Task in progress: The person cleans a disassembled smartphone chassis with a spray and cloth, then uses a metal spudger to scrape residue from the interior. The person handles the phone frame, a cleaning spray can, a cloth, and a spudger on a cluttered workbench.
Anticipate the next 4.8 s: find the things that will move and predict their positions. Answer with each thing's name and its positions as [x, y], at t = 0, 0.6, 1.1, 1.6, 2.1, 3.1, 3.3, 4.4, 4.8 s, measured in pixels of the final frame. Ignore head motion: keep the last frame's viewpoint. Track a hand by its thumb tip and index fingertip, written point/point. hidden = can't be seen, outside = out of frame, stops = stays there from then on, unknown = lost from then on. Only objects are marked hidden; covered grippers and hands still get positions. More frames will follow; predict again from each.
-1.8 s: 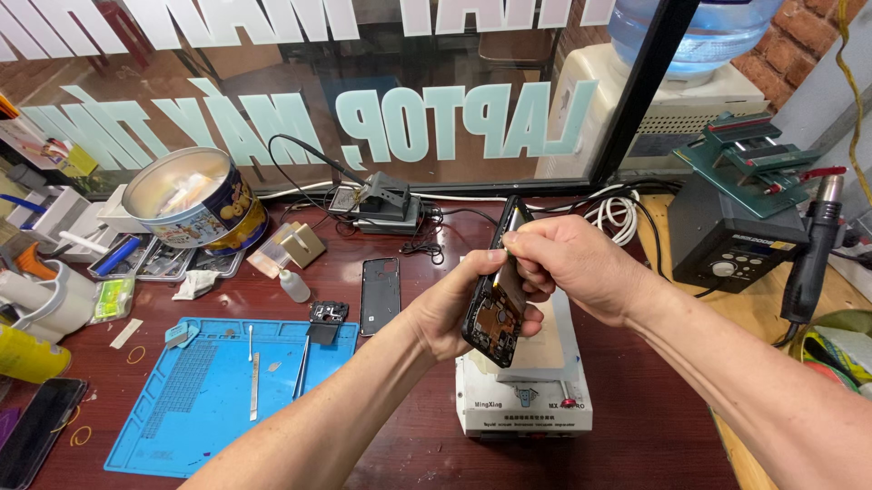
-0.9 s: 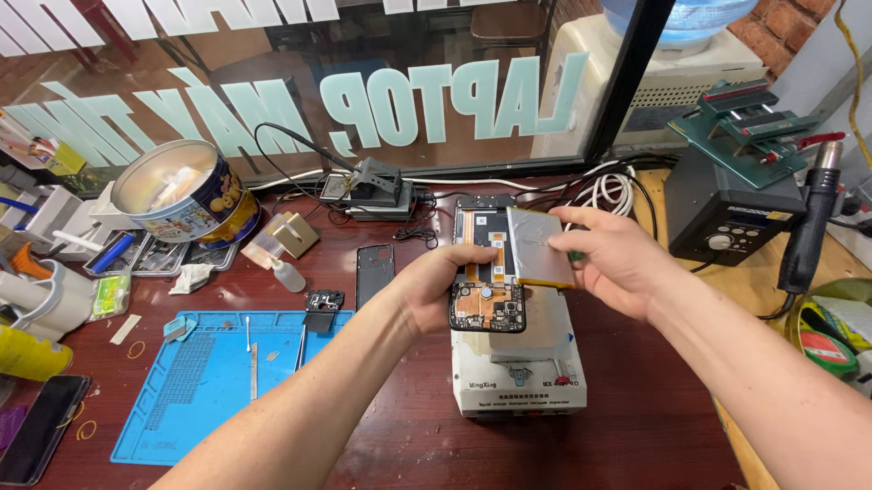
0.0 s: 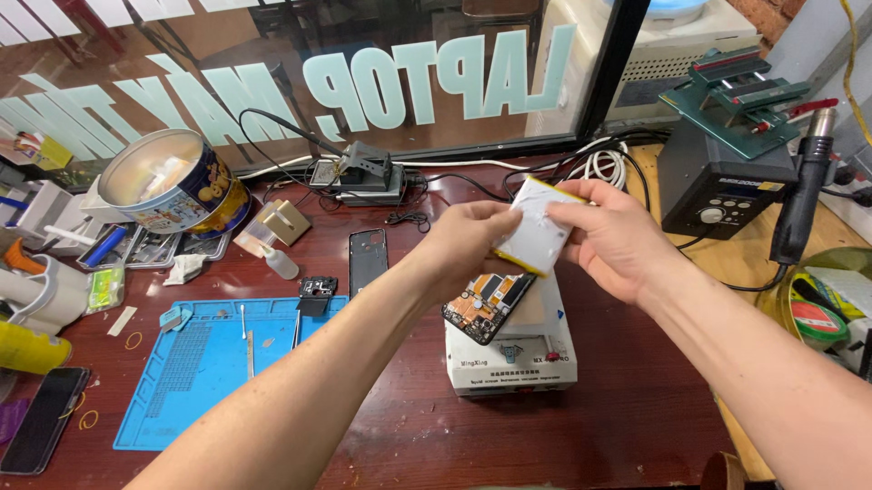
black smartphone chassis: [496, 289] [496, 289] [496, 289] [496, 289] [489, 283] [493, 216] [467, 212] [527, 257] [517, 256]
silver phone battery with yellow edges: [538, 226] [498, 248] [458, 236] [315, 334] [317, 336] stops
left hand: [513, 212]/[522, 220] [488, 221]/[497, 232] [445, 232]/[451, 218] [294, 342]/[305, 327] [368, 310]/[371, 313] [404, 206]/[434, 210] [464, 216]/[473, 199] [527, 278]/[540, 253] [512, 270]/[525, 249]
right hand: [556, 203]/[555, 187] [499, 212]/[491, 203] [470, 184]/[457, 204] [462, 217]/[452, 217] [520, 238]/[516, 226] [550, 220]/[547, 220] [510, 244]/[494, 244] [512, 220]/[499, 189] [504, 223]/[507, 216]

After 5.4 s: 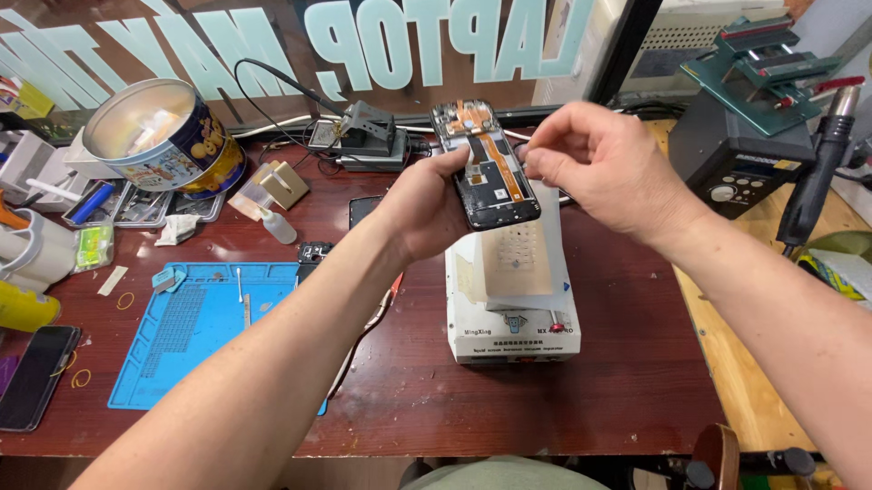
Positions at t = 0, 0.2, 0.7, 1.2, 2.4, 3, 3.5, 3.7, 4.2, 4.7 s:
black smartphone chassis: [485, 163] [502, 172] [528, 198] [529, 205] [513, 240] stops
small white and pink paper wrapper: hidden hidden hidden hidden hidden hidden [845, 244] [868, 177] [635, 149] [541, 149]
left hand: [468, 147]/[507, 151] [492, 157]/[516, 169] [529, 232]/[513, 163] [522, 253]/[512, 199] [732, 240]/[725, 233] [753, 251]/[746, 252] [751, 240]/[744, 241] [756, 204]/[755, 225] [610, 165]/[622, 174] [530, 137]/[536, 152]
right hand: [535, 158]/[535, 149] [583, 144]/[584, 124] [576, 183]/[564, 187] [569, 197]/[557, 201] [800, 272]/[795, 264] [801, 265]/[812, 263] [838, 249]/[847, 241] [859, 199]/[870, 190] [634, 174]/[639, 156] [563, 143]/[564, 145]

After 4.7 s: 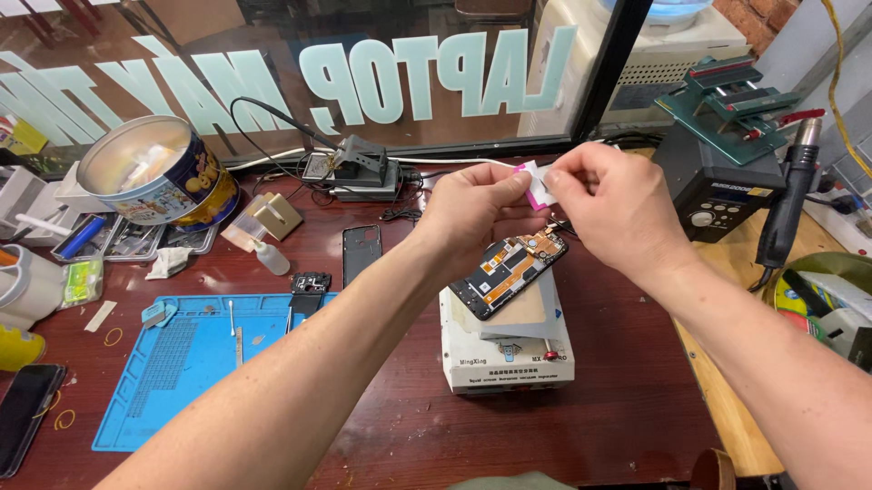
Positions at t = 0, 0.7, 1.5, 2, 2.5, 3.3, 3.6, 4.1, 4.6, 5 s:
black smartphone chassis: [507, 272] [507, 272] [507, 272] [507, 272] [507, 272] [509, 234] [505, 216] [497, 229] [503, 230] [508, 234]
small dark razor blade: hidden [519, 208] [509, 211] [528, 197] [567, 211] [531, 274] [565, 203] [546, 202] [530, 202] [518, 201]
small white and pink paper wrapper: [535, 185] [512, 200] [491, 213] [434, 228] [370, 308] stops
left hand: [523, 171]/[529, 185] [514, 203]/[516, 193] [488, 195]/[504, 210] [423, 220]/[431, 224] [391, 254]/[385, 249] [483, 251]/[478, 254] [456, 213]/[459, 223] [472, 213]/[467, 209] stops
right hand: [555, 176]/[555, 178] [534, 205]/[528, 193] [520, 208]/[520, 200] [528, 200]/[532, 200] [567, 221]/[568, 214] [537, 276]/[531, 278] [572, 205]/[569, 199] [529, 208]/[532, 204] [526, 209]/[531, 206] [526, 207]/[531, 197]

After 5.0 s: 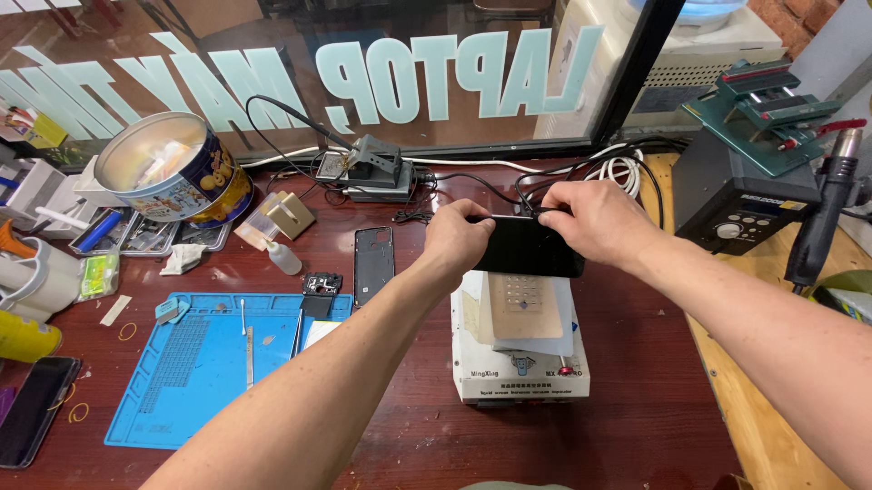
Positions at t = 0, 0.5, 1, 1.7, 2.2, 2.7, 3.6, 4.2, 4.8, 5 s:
black smartphone chassis: [525, 244] [533, 252] [539, 253] [542, 255] [537, 258] [538, 256] [543, 252] [525, 246] [515, 251] [521, 243]
phone display panel with orange flex cable: [526, 249] [534, 257] [542, 259] [547, 260] [542, 263] [546, 262] [548, 263] [534, 275] [507, 299] [511, 292]
small dark razor blade: [537, 212] [543, 227] [545, 228] [577, 229] [567, 234] [559, 239] [557, 234] [555, 227] [567, 211] [570, 206]
left hand: [492, 224]/[489, 220] [500, 226]/[492, 234] [518, 252]/[526, 238] [523, 263]/[525, 238] [521, 265]/[523, 242] [525, 269]/[525, 244] [537, 262]/[532, 237] [513, 293]/[515, 269] [454, 267]/[456, 273] [460, 271]/[461, 271]
right hand: [545, 218]/[550, 209] [551, 237]/[562, 231] [553, 236]/[561, 230] [592, 235]/[591, 223] [573, 246]/[580, 244] [567, 246]/[572, 243] [566, 242]/[573, 238] [564, 233]/[572, 224] [563, 242]/[569, 231] [572, 231]/[578, 223]

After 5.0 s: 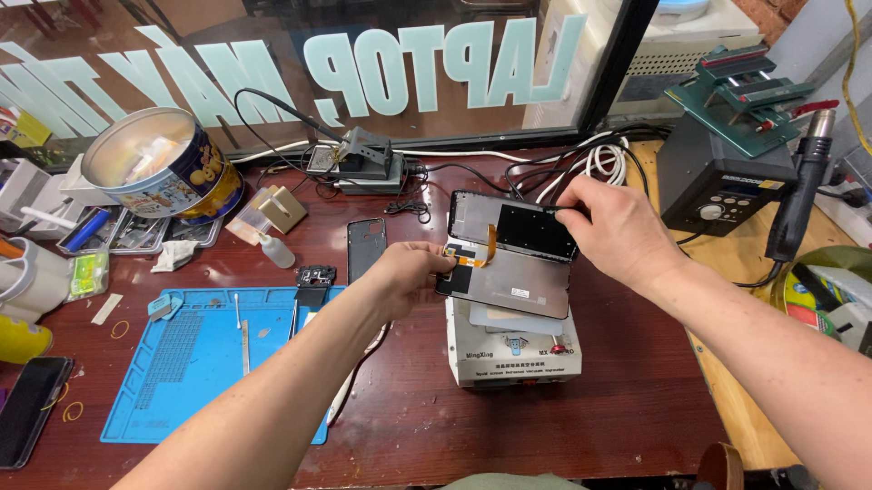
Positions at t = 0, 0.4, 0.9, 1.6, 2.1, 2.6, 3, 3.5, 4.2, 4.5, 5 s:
black smartphone chassis: [512, 226] [517, 192] [500, 182] [501, 187] [513, 175] [547, 257] [540, 275] [536, 275] [513, 264] stops
phone display panel with orange flex cable: [504, 279] [486, 243] [492, 242] [496, 240] [498, 237] [501, 233] [502, 236] [503, 237] [487, 215] [477, 189] [443, 193]
left hand: [453, 259]/[454, 260] [427, 236]/[426, 234] [432, 232]/[430, 236] [433, 231]/[433, 236] [435, 229]/[436, 234] [437, 222]/[442, 224] [438, 224]/[443, 225] [438, 225]/[442, 228] [423, 222]/[434, 217] [424, 216]/[430, 224] [435, 219]/[435, 222]
right hand: [562, 215]/[568, 207] [573, 184]/[582, 178] [568, 175]/[576, 167] [566, 175]/[576, 166] [577, 170]/[587, 163] [577, 229]/[580, 227] [570, 253]/[572, 252] [570, 252]/[571, 249] [555, 198]/[548, 217] [535, 189]/[531, 197] [485, 204]/[481, 211]

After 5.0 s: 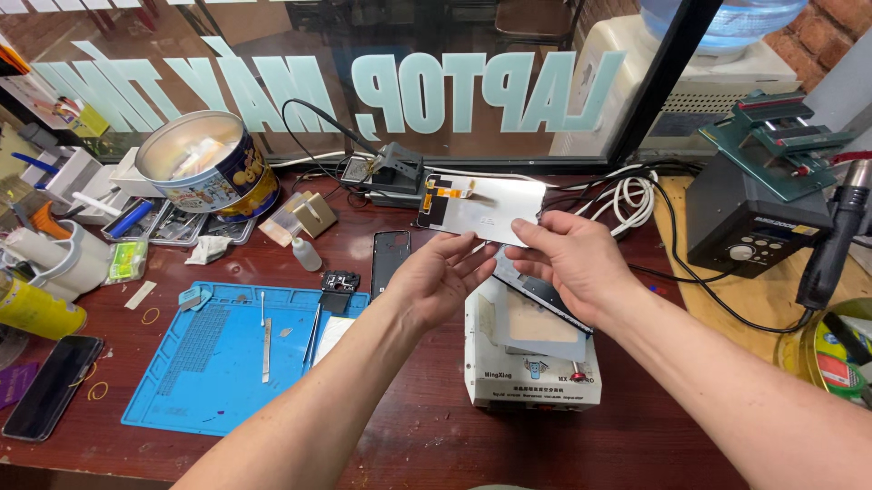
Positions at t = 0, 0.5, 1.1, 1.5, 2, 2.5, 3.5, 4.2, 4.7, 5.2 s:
black smartphone chassis: [538, 291] [538, 291] [538, 291] [538, 291] [542, 276] [545, 275] [545, 275] [545, 275] [545, 279] [539, 278]
phone display panel with orange flex cable: [481, 208] [440, 216] [201, 340] [208, 343] stops
small dark razor blade: hidden hidden [492, 243] [585, 219] [645, 347] [641, 357] stops
flat metal spudger: [266, 350] [266, 350] [266, 350] [266, 350] [266, 350] [266, 350] hidden [487, 217] [646, 264] [611, 273]
left hand: [467, 233]/[467, 236] [432, 234]/[434, 233] [202, 331]/[199, 336] [357, 258]/[359, 251] [574, 336]/[590, 262] [475, 197]/[467, 203] [277, 331]/[265, 331] [484, 224]/[480, 224] [487, 255]/[487, 261] [481, 239]/[484, 247]
right hand: [521, 222]/[515, 229] [512, 234]/[500, 239] [503, 233]/[493, 233] [592, 222]/[591, 216] [656, 354]/[660, 344] [641, 251]/[622, 267] [594, 235]/[584, 248] [553, 241]/[538, 234] [657, 210]/[645, 220] [587, 284]/[587, 289]

